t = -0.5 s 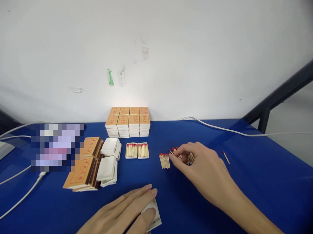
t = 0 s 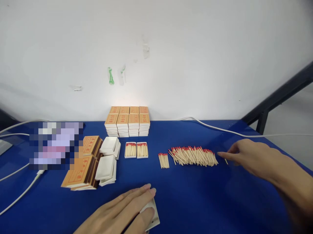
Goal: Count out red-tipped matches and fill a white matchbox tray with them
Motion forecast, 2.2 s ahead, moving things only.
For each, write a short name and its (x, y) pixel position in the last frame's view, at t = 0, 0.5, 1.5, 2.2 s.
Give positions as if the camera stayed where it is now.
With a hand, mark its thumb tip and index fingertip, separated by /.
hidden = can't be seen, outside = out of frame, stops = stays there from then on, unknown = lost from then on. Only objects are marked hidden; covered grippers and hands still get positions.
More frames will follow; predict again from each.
red-tipped match: (225, 159) (196, 142) (149, 168) (158, 158)
right hand: (219, 150)/(230, 157) (201, 139)/(205, 146) (159, 159)/(160, 166) (167, 157)/(170, 165)

